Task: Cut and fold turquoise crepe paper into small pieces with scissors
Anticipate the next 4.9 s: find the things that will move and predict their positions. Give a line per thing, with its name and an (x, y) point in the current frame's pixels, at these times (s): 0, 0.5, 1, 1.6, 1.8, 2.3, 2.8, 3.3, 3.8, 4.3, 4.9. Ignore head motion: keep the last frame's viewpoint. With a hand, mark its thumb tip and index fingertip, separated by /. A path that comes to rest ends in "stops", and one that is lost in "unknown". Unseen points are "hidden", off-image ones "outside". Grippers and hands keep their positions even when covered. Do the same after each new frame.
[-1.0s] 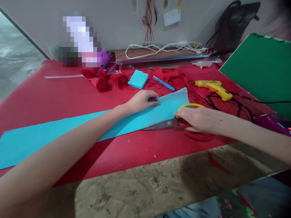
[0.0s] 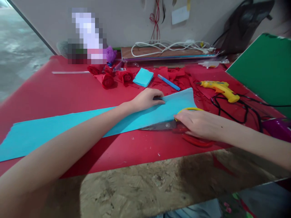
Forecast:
scissors with yellow and red handles: (175, 125) (170, 125) (167, 126) (162, 126) (161, 126) (161, 128) (156, 127) (156, 128) (165, 131) (166, 130) (185, 122)
long turquoise crepe paper strip: (118, 126) (118, 126) (119, 126) (120, 126) (120, 126) (121, 126) (123, 126) (123, 125) (129, 124) (134, 116) (146, 114)
left hand: (164, 103)/(163, 102) (164, 103)/(163, 102) (164, 103)/(163, 102) (163, 103)/(163, 103) (164, 103)/(163, 102) (163, 103)/(163, 103) (164, 103)/(163, 103) (164, 103)/(164, 102) (173, 102)/(173, 101) (179, 103)/(178, 101) (191, 100)/(189, 98)
right hand: (184, 125)/(176, 122) (183, 127)/(173, 122) (178, 126)/(172, 124) (173, 128)/(167, 125) (170, 128)/(166, 124) (171, 128)/(164, 126) (166, 128)/(160, 125) (166, 130)/(161, 128) (175, 130)/(169, 128) (178, 129)/(170, 127) (195, 127)/(187, 118)

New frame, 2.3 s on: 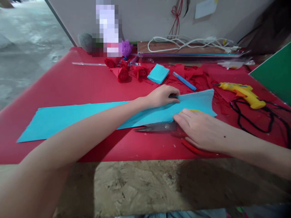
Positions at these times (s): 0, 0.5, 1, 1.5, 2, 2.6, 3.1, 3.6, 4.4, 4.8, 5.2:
scissors with yellow and red handles: (174, 127) (169, 126) (169, 127) (178, 130) (180, 130) (200, 124) (199, 125) (195, 124) (192, 122) stops
long turquoise crepe paper strip: (133, 121) (134, 120) (134, 119) (140, 119) (147, 112) (158, 111) (157, 110) stops
left hand: (178, 102)/(178, 101) (178, 101)/(177, 101) (179, 102)/(178, 101) (189, 102)/(188, 101) (195, 103)/(194, 101) (208, 101)/(206, 99) (177, 100)/(175, 99) stops
right hand: (186, 129)/(178, 125) (180, 127)/(173, 124) (179, 129)/(174, 127) (189, 130)/(183, 128) (194, 130)/(184, 127) (210, 130)/(203, 120) (207, 129)/(200, 118) (208, 127)/(197, 116) (204, 124)/(193, 113) (200, 123)/(193, 116) (202, 122)/(193, 116)

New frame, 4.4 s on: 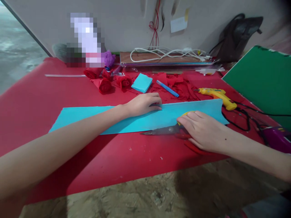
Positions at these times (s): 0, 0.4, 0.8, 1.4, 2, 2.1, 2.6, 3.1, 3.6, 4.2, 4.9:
scissors with yellow and red handles: (177, 130) (176, 130) (176, 131) (173, 132) (166, 131) (166, 133) (163, 133) (160, 133) (156, 133) (154, 133) (147, 134)
long turquoise crepe paper strip: (142, 121) (141, 121) (142, 121) (142, 121) (142, 121) (142, 121) (143, 120) (144, 120) (146, 119) (149, 119) (152, 116)
right hand: (188, 131)/(178, 121) (185, 130)/(178, 123) (186, 129)/(178, 124) (181, 127)/(177, 127) (174, 128)/(171, 127) (175, 127)/(172, 128) (172, 133)/(166, 127) (168, 129)/(166, 131) (165, 132)/(160, 128) (163, 129)/(159, 129) (155, 129)/(154, 131)

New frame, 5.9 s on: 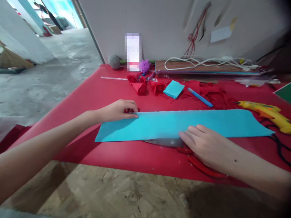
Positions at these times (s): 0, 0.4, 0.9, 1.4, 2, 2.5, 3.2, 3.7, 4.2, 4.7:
scissors with yellow and red handles: (180, 144) (180, 143) (175, 140) (176, 141) (171, 142) (169, 142) (165, 142) (157, 141) (156, 141) (151, 142)
long turquoise crepe paper strip: (180, 125) (179, 123) (178, 123) (176, 123) (174, 123) (173, 122) (172, 121) (171, 120) (170, 120) (168, 119)
right hand: (191, 139)/(181, 136) (190, 142)/(179, 133) (186, 136)/(177, 132) (187, 140)/(178, 133) (181, 138)/(173, 133) (178, 140)/(170, 133) (173, 138)/(169, 136) (165, 136)/(161, 133) (165, 138)/(160, 133) (160, 140)/(156, 135)

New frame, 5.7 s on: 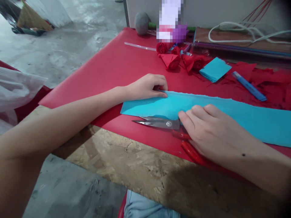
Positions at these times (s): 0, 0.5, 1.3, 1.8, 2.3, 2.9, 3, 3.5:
scissors with yellow and red handles: (176, 125) (171, 123) (170, 122) (164, 121) (165, 121) (160, 119) (159, 119) (163, 121)
right hand: (191, 126)/(186, 122) (184, 120)/(184, 123) (183, 123)/(180, 119) (176, 119)/(175, 119) (177, 119)/(178, 121) (168, 124)/(171, 118) (168, 122)/(170, 116) (176, 118)/(175, 121)

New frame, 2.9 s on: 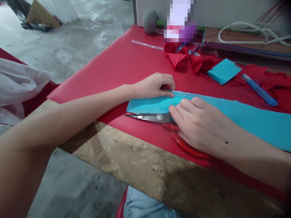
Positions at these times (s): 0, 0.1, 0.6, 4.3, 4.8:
scissors with yellow and red handles: (167, 119) (166, 118) (172, 121) outside outside
long turquoise crepe paper strip: (217, 105) (217, 105) (220, 104) (216, 84) (225, 110)
left hand: (174, 96)/(172, 95) (175, 96)/(172, 95) (174, 96)/(173, 95) (133, 87)/(143, 92) (126, 76)/(141, 74)
right hand: (174, 124)/(177, 118) (174, 122)/(176, 116) (183, 119)/(182, 122) (225, 96)/(226, 80) (253, 133)/(232, 119)

